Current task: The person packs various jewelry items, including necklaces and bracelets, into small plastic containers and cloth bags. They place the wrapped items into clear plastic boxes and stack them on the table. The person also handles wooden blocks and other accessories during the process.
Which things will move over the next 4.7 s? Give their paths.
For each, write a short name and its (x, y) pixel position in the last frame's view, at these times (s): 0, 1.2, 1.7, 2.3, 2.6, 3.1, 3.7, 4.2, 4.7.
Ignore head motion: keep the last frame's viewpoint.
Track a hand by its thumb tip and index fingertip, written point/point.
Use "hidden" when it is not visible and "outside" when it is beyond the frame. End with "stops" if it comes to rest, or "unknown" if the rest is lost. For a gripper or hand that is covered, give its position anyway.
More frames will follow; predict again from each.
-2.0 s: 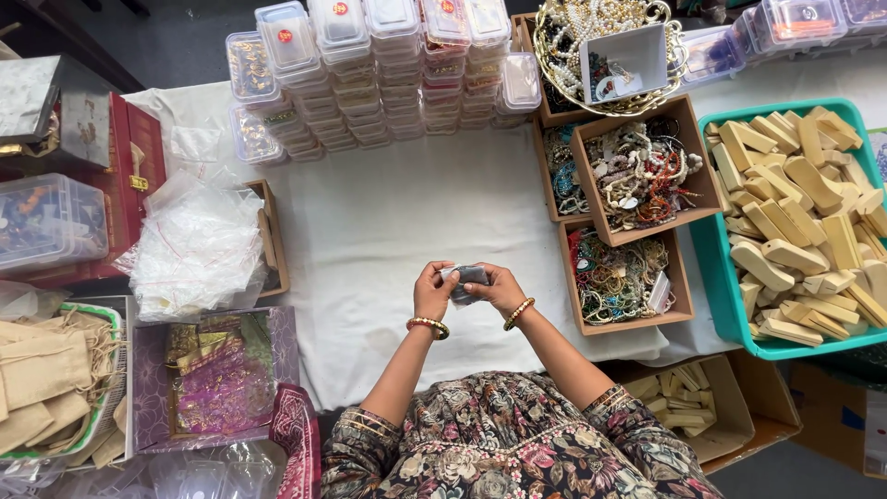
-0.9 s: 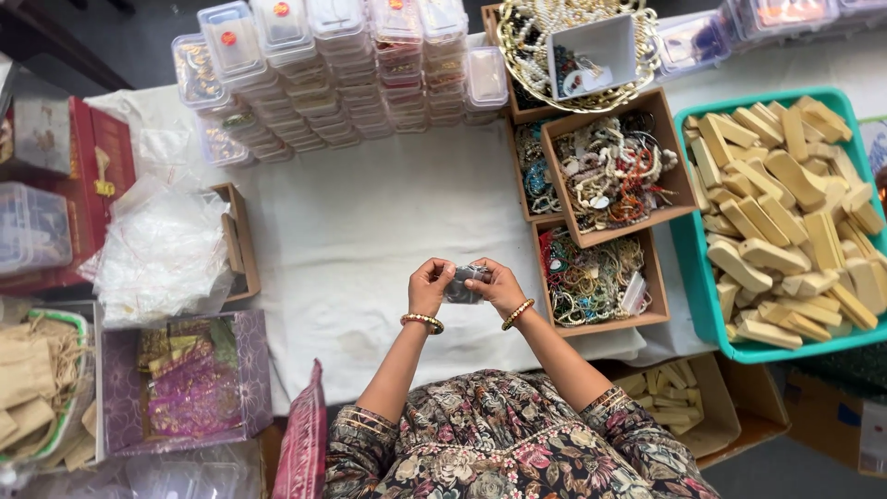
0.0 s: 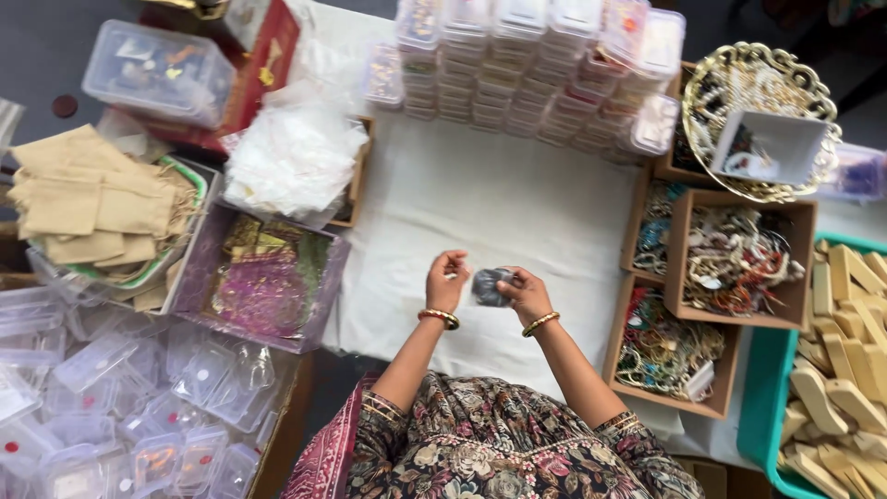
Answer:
plastic packet of dark jewelry: (491, 287) (489, 279) (484, 279) (489, 279) (492, 281) (499, 300) (479, 286) (458, 295) (466, 296)
beige cloth drawstring pouch: hidden (92, 195) (90, 191) (94, 196) (197, 201) (464, 245) (458, 250) (455, 245) (448, 242)
left hand: (470, 268)/(466, 258) (111, 228)/(115, 227) (142, 207)/(124, 192) (118, 215)/(119, 217) (199, 205)/(199, 219) (457, 275)/(462, 271) (463, 273)/(461, 272) (463, 264)/(459, 263) (440, 268)/(448, 262)
right hand: (499, 282)/(499, 269) (497, 271)/(501, 267) (492, 272)/(497, 266) (496, 273)/(503, 267) (499, 275)/(505, 268) (507, 297)/(513, 290) (484, 291)/(492, 285) (464, 304)/(459, 275) (471, 303)/(466, 277)

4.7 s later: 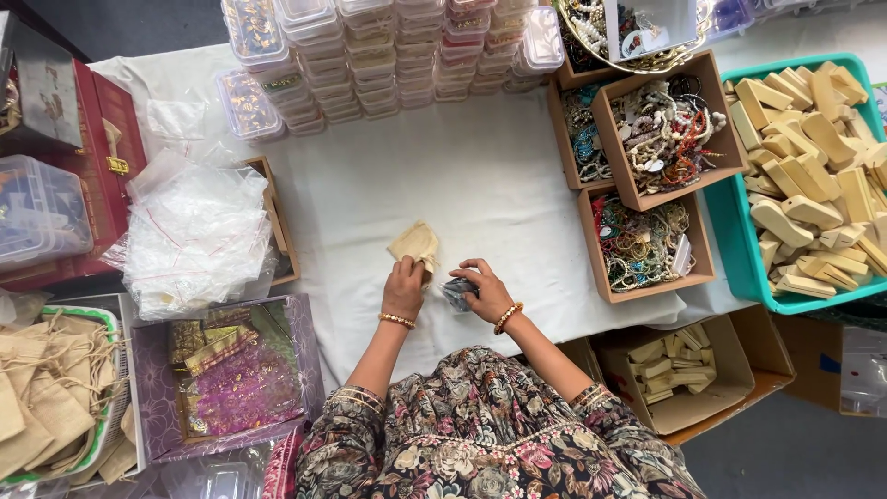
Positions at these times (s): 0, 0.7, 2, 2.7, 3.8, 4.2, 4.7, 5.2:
plastic packet of dark jewelry: (459, 291) (453, 296) (447, 288) (484, 247) (472, 270) (483, 264) (492, 257) (491, 254)
beige cloth drawstring pouch: (416, 247) (419, 273) (416, 276) (449, 246) (457, 225) stops
left hand: (420, 276)/(425, 267) (409, 284)/(414, 274) (228, 367)/(212, 363) (436, 266)/(434, 269) (456, 255)/(454, 252) (460, 256)/(466, 251) (471, 259)/(478, 243) (470, 253)/(476, 227)
right hand: (466, 295)/(450, 274) (457, 297)/(446, 273) (451, 286)/(426, 269) (490, 249)/(472, 233) (480, 269)/(483, 257) (488, 262)/(496, 251) (487, 255)/(502, 247) (482, 256)/(495, 246)

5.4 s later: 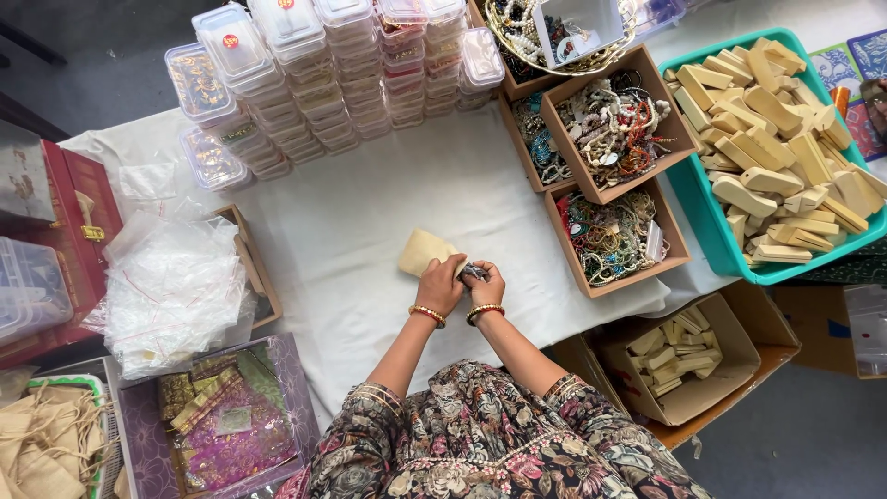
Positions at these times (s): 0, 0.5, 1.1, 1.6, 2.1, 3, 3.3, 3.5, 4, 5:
plastic packet of dark jewelry: (473, 272) (474, 263) (450, 276) (447, 271) (448, 277) (436, 282) (436, 283) (439, 281) (444, 273) (446, 290)
beige cloth drawstring pouch: (428, 255) (424, 265) (439, 292) (438, 296) (438, 304) (433, 301) (427, 308) (433, 307) (440, 302) (455, 320)
left hand: (456, 281)/(463, 256) (456, 285)/(464, 259) (440, 270)/(435, 272) (437, 265)/(437, 270) (439, 271)/(439, 275) (425, 271)/(428, 275) (413, 266)/(418, 270) (415, 265)/(420, 270) (435, 283)/(430, 278) (458, 307)/(449, 284)
right hand: (465, 273)/(474, 263) (464, 264)/(473, 253) (447, 277)/(450, 272) (447, 272)/(452, 262) (448, 276)/(452, 271) (444, 281)/(438, 268) (432, 302)/(441, 267) (440, 294)/(439, 271) (447, 284)/(459, 263) (455, 286)/(463, 278)

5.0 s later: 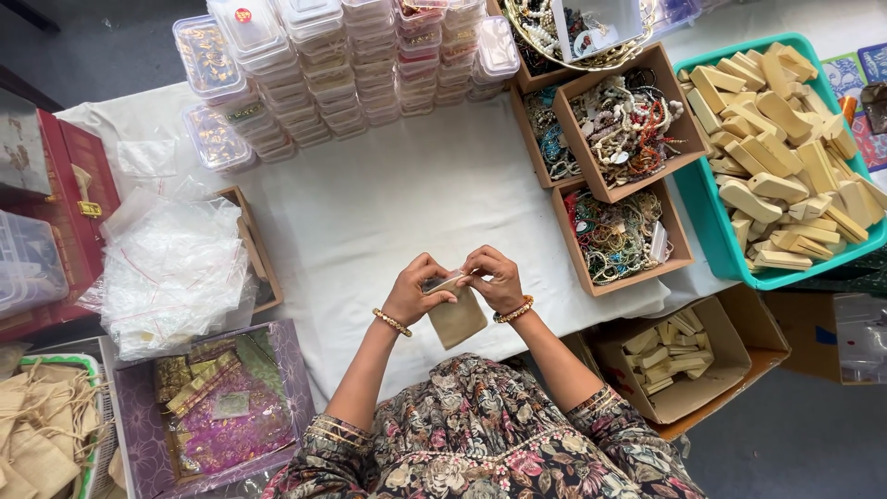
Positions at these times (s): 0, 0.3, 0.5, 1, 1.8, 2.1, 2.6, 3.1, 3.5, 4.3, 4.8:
plastic packet of dark jewelry: (446, 283) (451, 265) (447, 262) hidden hidden hidden hidden hidden hidden hidden hidden
beige cloth drawstring pouch: (455, 313) (459, 289) (451, 290) (439, 295) (436, 303) (443, 285) (439, 268) (442, 277) (436, 298) (441, 275) (449, 273)
left hand: (458, 300)/(449, 278) (455, 290)/(446, 263) (444, 280)/(430, 256) (431, 272)/(429, 271) (433, 281)/(438, 281) (435, 276)/(436, 274) (447, 292)/(426, 246) (437, 268)/(437, 264) (431, 274)/(432, 277) (440, 283)/(445, 265) (440, 284)/(453, 274)
right hand: (456, 279)/(464, 272) (461, 272)/(470, 265) (463, 273)/(474, 266) (442, 294)/(445, 276) (440, 314)/(442, 295) (450, 291)/(456, 283) (453, 274)/(458, 272) (448, 282)/(453, 263) (441, 315)/(442, 291) (448, 281)/(446, 273) (459, 261)/(454, 259)

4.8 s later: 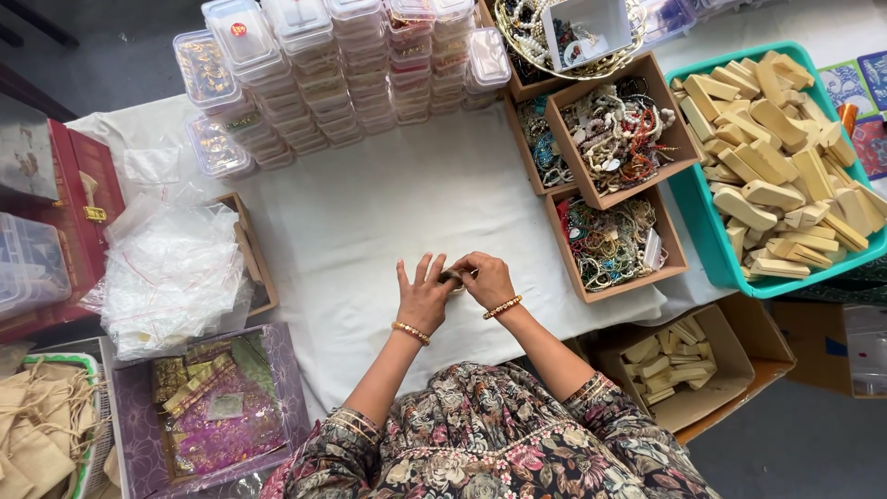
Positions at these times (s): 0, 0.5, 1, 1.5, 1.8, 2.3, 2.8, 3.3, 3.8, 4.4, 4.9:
beige cloth drawstring pouch: (450, 281) (449, 268) (449, 270) (449, 283) (453, 273) (439, 285) (439, 293) (442, 289) (441, 287) (430, 286) (425, 284)
left hand: (441, 292)/(455, 282) (434, 282)/(436, 279) (448, 286)/(444, 289) (443, 280)/(443, 263) (442, 275)/(439, 272) (431, 282)/(420, 286) (424, 290)/(413, 281) (429, 280)/(432, 275) (444, 294)/(434, 286) (399, 335)/(381, 310) outside
right hand: (461, 270)/(455, 267) (472, 266)/(467, 266) (463, 289)/(457, 287) (464, 288)/(458, 281) (460, 280)/(462, 255) (447, 286)/(456, 279) (445, 287)/(459, 269) (444, 301)/(450, 291) (443, 303)/(443, 287) (428, 294)/(431, 281) (421, 283)/(422, 273)

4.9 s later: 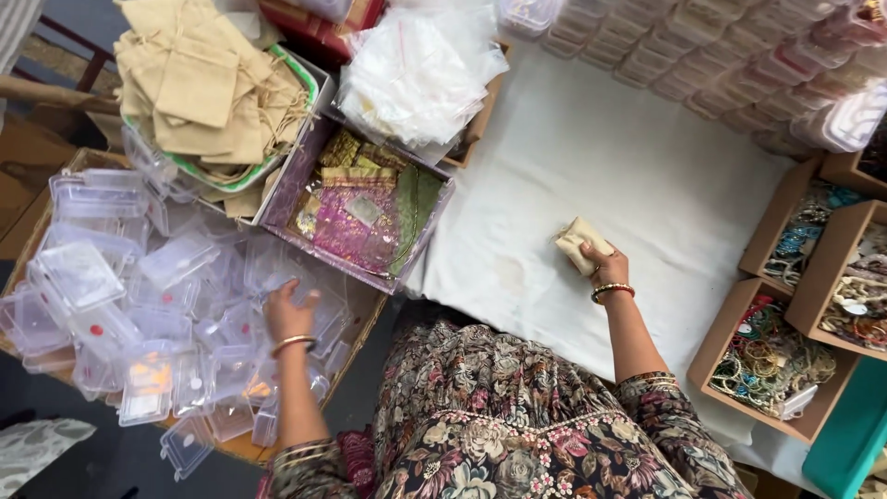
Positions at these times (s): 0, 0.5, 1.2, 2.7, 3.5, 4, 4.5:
beige cloth drawstring pouch: (583, 245) (583, 252) (610, 264) (596, 263) (594, 273) (588, 269) (585, 267)
clear hinged plastic box: hidden hidden (406, 227) (594, 252) stops
left hand: (309, 295)/(294, 282) (305, 298)/(257, 266) (400, 222)/(395, 202) (583, 259)/(589, 253) (583, 265)/(590, 259) (565, 297)/(591, 263) (587, 225)/(578, 195)
right hand: (584, 242)/(587, 235) (582, 251)/(587, 243) (609, 266)/(620, 256) (598, 277)/(613, 257) (609, 273)/(612, 267) (561, 299)/(597, 269) (654, 251)/(652, 247)

